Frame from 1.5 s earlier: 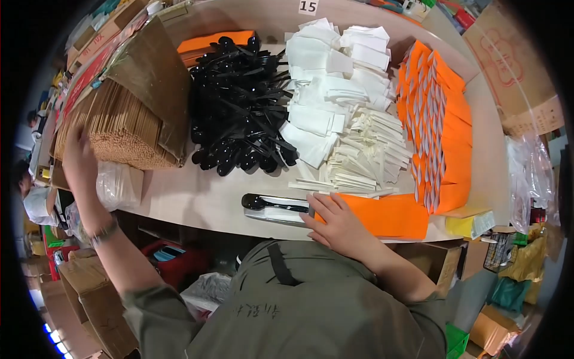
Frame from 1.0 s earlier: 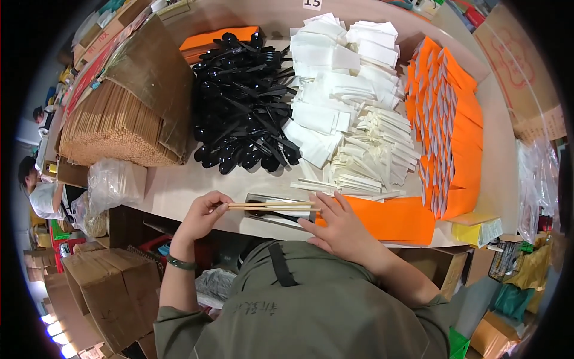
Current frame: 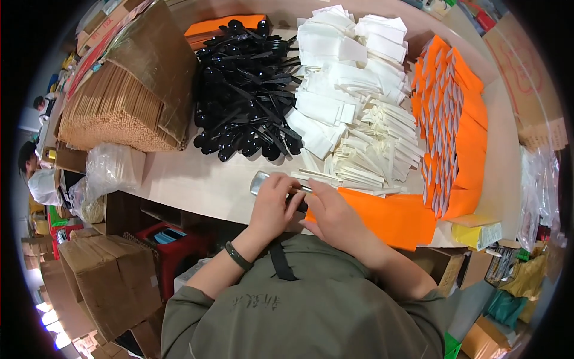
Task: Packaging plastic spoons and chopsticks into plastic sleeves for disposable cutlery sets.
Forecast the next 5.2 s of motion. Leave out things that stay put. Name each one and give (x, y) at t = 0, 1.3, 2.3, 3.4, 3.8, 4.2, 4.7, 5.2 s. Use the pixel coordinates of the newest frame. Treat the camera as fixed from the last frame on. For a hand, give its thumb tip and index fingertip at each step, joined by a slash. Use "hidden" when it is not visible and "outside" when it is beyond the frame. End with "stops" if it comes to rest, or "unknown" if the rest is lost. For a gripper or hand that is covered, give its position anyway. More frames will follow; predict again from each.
metal loading chute: (267, 184) (310, 155) (293, 210) (276, 204) stops
orange plastic sleeve: (373, 220) (488, 175) hidden hidden hidden hidden hidden hidden
black plastic spoon: hidden hidden hidden (231, 115) (207, 159) (269, 192) (271, 212) (271, 212)
folded white napkin: hidden hidden hidden (310, 128) (277, 202) (289, 203) stops
left hand: (301, 196)/(295, 187) (287, 201)/(277, 186) (274, 222)/(283, 191) (247, 120)/(241, 115) (223, 161)/(220, 158) (260, 199)/(261, 190) (122, 94)/(119, 94) (107, 105)/(108, 101)
right hand: (307, 224)/(310, 203) (422, 160)/(436, 154) (335, 200)/(338, 199) (325, 149)/(327, 148) (299, 209)/(303, 207) (313, 207)/(311, 198) (300, 220)/(292, 206) (312, 227)/(302, 213)

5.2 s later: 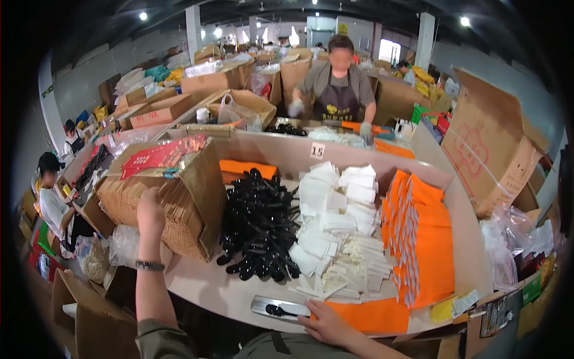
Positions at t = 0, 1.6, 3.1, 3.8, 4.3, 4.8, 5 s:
metal loading chute: (281, 310) (297, 298) (279, 314) (277, 310) stops
orange plastic sleeve: (362, 317) (455, 276) hidden hidden hidden hidden hidden
orange plastic sleeve: hidden (366, 315) (359, 314) (333, 309) (333, 309) (362, 313) (361, 313)
black plastic spoon: hidden hidden hidden hidden (234, 266) (278, 311) (276, 309)
folded white napkin: hidden hidden hidden (311, 253) (301, 277) (287, 308) (287, 308)
left hand: (156, 199)/(156, 196) (289, 324)/(278, 313) (286, 328)/(294, 302) (251, 256)/(249, 253) (229, 275)/(229, 269) (268, 312)/(268, 309) (264, 289)/(264, 283)
right hand: (306, 329)/(299, 318) (410, 253)/(416, 252) (296, 316)/(302, 317) (320, 257)/(322, 258) (289, 309)/(293, 307) (304, 313)/(304, 304) (298, 322)/(292, 313)

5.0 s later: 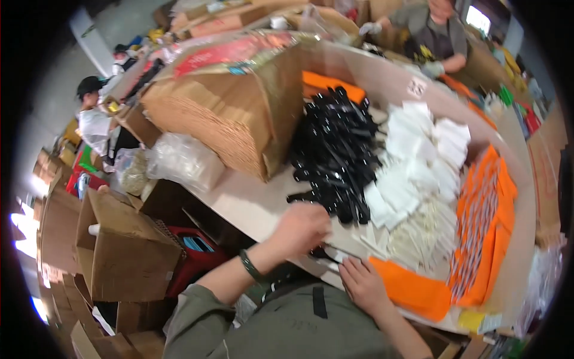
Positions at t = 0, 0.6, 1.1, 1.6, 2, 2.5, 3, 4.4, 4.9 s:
metal loading chute: (330, 258) (330, 258) (330, 258) (331, 247) (356, 236) (367, 260) (347, 262) (341, 267) (329, 256)
orange plastic sleeve: (404, 287) (417, 293) (405, 291) (398, 293) (478, 281) (488, 272) stops
orange plastic sleeve: hidden hidden hidden hidden (412, 290) (422, 293) (409, 294) (417, 291) (400, 288)
left hand: (323, 234)/(326, 228) (234, 98)/(235, 90) (288, 239)/(288, 237) (355, 280)/(359, 257) (329, 257)/(321, 241) (335, 285)/(338, 264) (316, 270)/(332, 245) (310, 279)/(321, 254) (308, 207)/(311, 195)
right hand: (344, 279)/(342, 267) (355, 288)/(351, 277) (356, 287)/(349, 273) (351, 284)/(358, 267) (441, 247)/(447, 248) (374, 280)/(384, 279) (341, 275)/(345, 277) (366, 275)/(373, 278) (422, 253)/(426, 257)

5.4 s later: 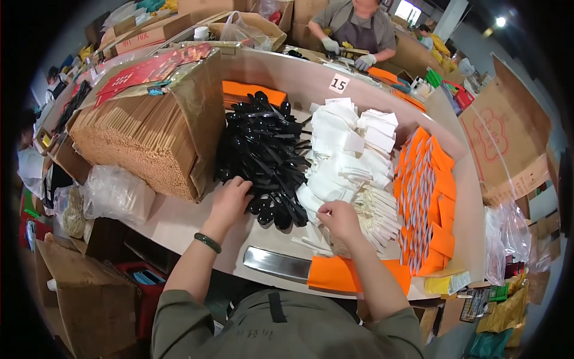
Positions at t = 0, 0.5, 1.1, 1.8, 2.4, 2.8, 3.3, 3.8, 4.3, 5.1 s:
metal loading chute: (278, 265) (278, 265) (278, 265) (278, 265) (278, 265) (278, 265) (272, 242) (305, 241) (314, 265) (291, 265)
orange plastic sleeve: (354, 276) (354, 276) (354, 276) (362, 281) (365, 278) (366, 277) (358, 280) (435, 250) (444, 240) hidden
orange plastic sleeve: hidden hidden hidden hidden hidden hidden hidden (362, 277) (379, 277) (365, 276)
pair of wooden chopsticks: hidden hidden hidden hidden (133, 119) (269, 258) hidden hidden hidden hidden
black plastic spoon: (258, 189) (261, 190) (261, 216) (289, 266) (289, 266) (289, 266) hidden hidden hidden hidden
folded white napkin: (311, 206) (311, 203) (278, 256) (309, 262) (309, 262) (309, 262) hidden hidden hidden hidden
left hand: (250, 198)/(250, 187) (251, 189)/(248, 186) (258, 218)/(256, 211) (163, 127)/(157, 119) (119, 143)/(117, 137) (228, 244)/(229, 243) (295, 262)/(289, 246) (271, 259)/(268, 248) (288, 292)/(289, 277) (272, 276)/(277, 252)
right hand: (321, 215)/(320, 215) (321, 214)/(325, 213) (283, 268)/(287, 263) (295, 286)/(290, 275) (311, 287)/(305, 275) (314, 287)/(305, 274) (309, 283)/(313, 267) (367, 244)/(372, 242) (325, 281)/(336, 276) (328, 235)/(332, 228)

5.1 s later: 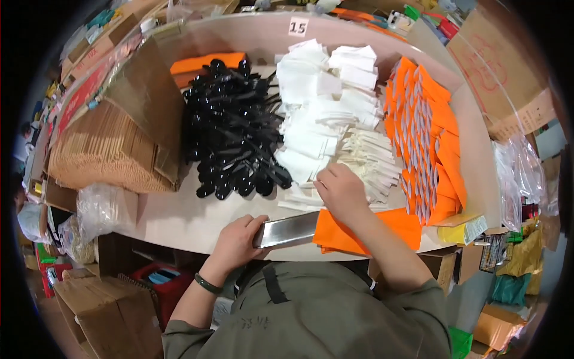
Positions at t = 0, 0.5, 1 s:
metal loading chute: (287, 231) (282, 238) (276, 236)
orange plastic sleeve: (368, 233) (356, 232) (357, 233)
left hand: (268, 248)/(267, 221) (280, 248)/(276, 215) (221, 181)/(218, 171)
right hand: (319, 192)/(322, 184) (309, 209)/(315, 199) (304, 172)/(307, 172)

